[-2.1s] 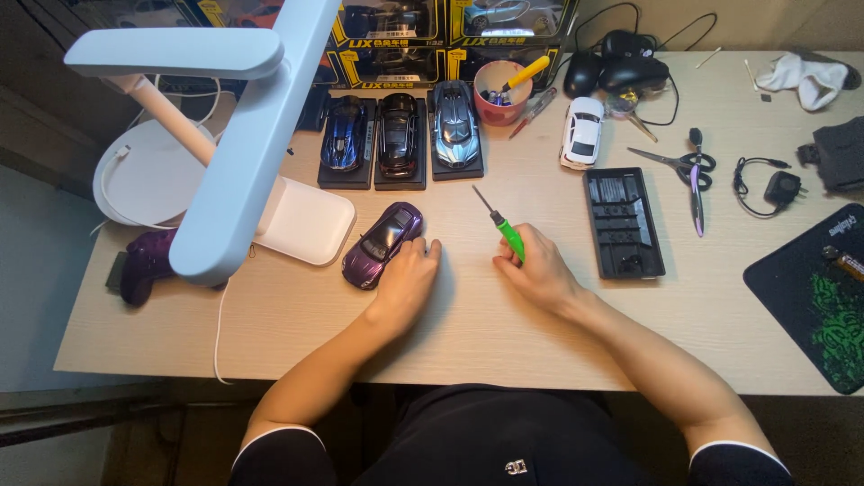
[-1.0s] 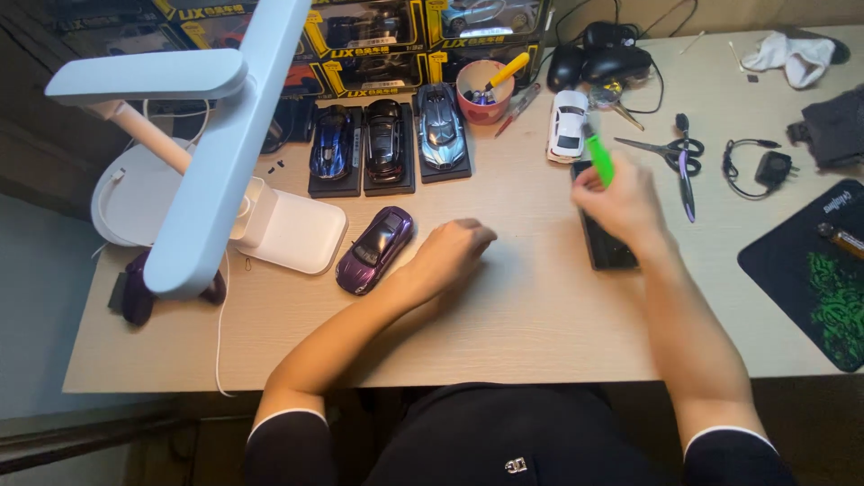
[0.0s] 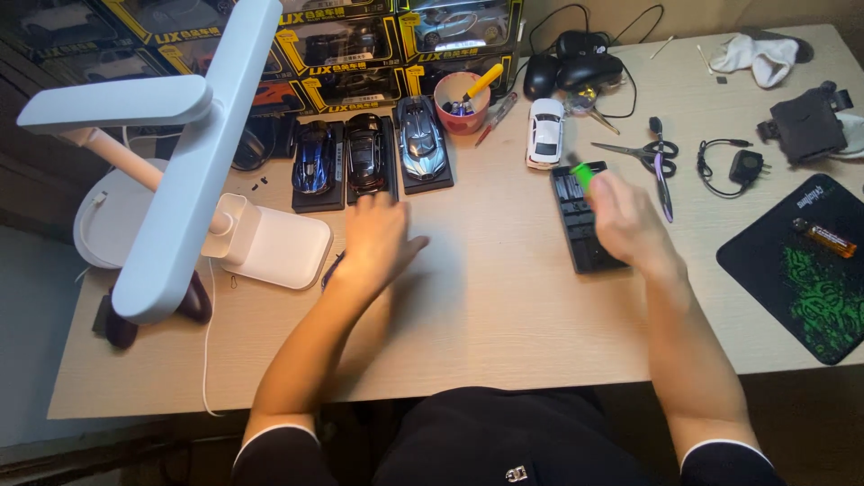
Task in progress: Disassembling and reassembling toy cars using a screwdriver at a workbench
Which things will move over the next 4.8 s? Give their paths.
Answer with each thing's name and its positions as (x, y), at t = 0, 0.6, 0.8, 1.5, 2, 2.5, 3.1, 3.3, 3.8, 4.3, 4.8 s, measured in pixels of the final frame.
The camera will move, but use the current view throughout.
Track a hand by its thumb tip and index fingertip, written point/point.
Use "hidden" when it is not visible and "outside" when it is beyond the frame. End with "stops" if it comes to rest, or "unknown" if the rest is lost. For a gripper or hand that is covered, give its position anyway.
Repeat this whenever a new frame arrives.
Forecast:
green-handled screwdriver: (582, 173) (518, 218) (523, 214) hidden hidden hidden hidden hidden hidden (517, 226) (517, 226)
purple toy car body: (354, 252) (375, 241) (417, 239) (435, 228) (451, 219) (446, 219) (440, 200) (403, 189) (405, 229) (391, 235) (391, 235)
black toy car chassis with wheels: hidden hidden hidden hidden hidden hidden (461, 246) (469, 240) (478, 229) (470, 239) (467, 249)
black toy car interior insert: hidden hidden hidden hidden hidden hidden (461, 240) (469, 232) (480, 222) (472, 233) (468, 242)
left hand: (423, 239)/(403, 211) (397, 258)/(368, 225) (431, 258)/(409, 224) (437, 259)/(444, 204) (458, 248)/(457, 192) (458, 252)/(455, 194) (462, 223)/(450, 187) (421, 213)/(403, 178) (414, 256)/(405, 212) (479, 263)/(458, 221) (476, 273)/(449, 235)
right hand: (594, 177)/(591, 204) (512, 237)/(535, 239) (519, 234)/(544, 227) (449, 257)/(453, 198) (461, 244)/(468, 200) (464, 237)/(470, 195) (461, 215)/(464, 206) (484, 198)/(473, 198) (516, 182)/(495, 182) (499, 201)/(487, 200) (483, 207)/(474, 206)

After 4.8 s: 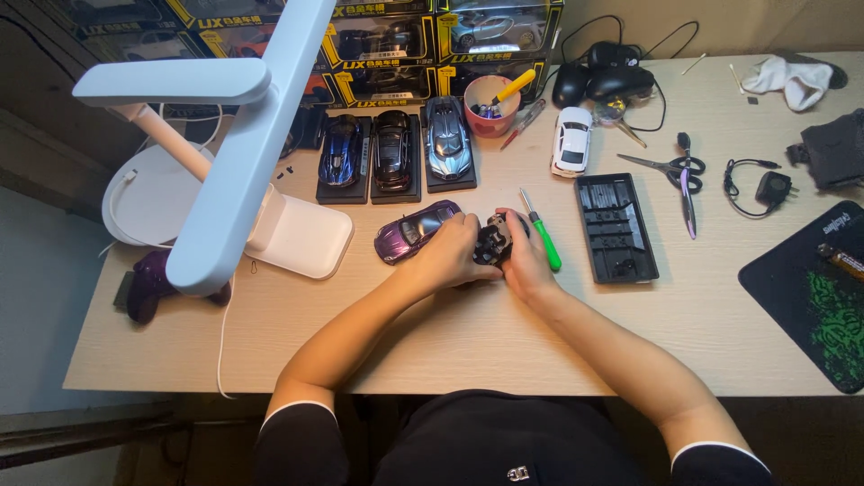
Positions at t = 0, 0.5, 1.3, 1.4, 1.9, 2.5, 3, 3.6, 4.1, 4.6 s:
black toy car chassis with wheels: (489, 251) (485, 252) (482, 254) (484, 251) (488, 245) (489, 246) (488, 249) (482, 257) (478, 259) (467, 269)
black toy car interior insert: (490, 244) (489, 244) (487, 241) (491, 238) (495, 234) (497, 233) (498, 234) (486, 232) (452, 309) (453, 208)
left hand: (496, 276)/(471, 236) (493, 276)/(468, 239) (490, 269)/(472, 241) (495, 264)/(474, 237) (507, 252)/(480, 235) (505, 246)/(482, 232) (505, 246)/(482, 227) (489, 240)/(464, 223) (445, 329)/(436, 298) (477, 230)/(463, 219)
right hand: (507, 211)/(498, 209) (504, 212)/(494, 210) (512, 206)/(492, 208) (517, 205)/(493, 207) (526, 208)/(497, 207) (530, 206)/(497, 207) (530, 204)/(499, 209) (526, 203)/(502, 206) (498, 224)/(498, 207) (567, 189)/(562, 188)

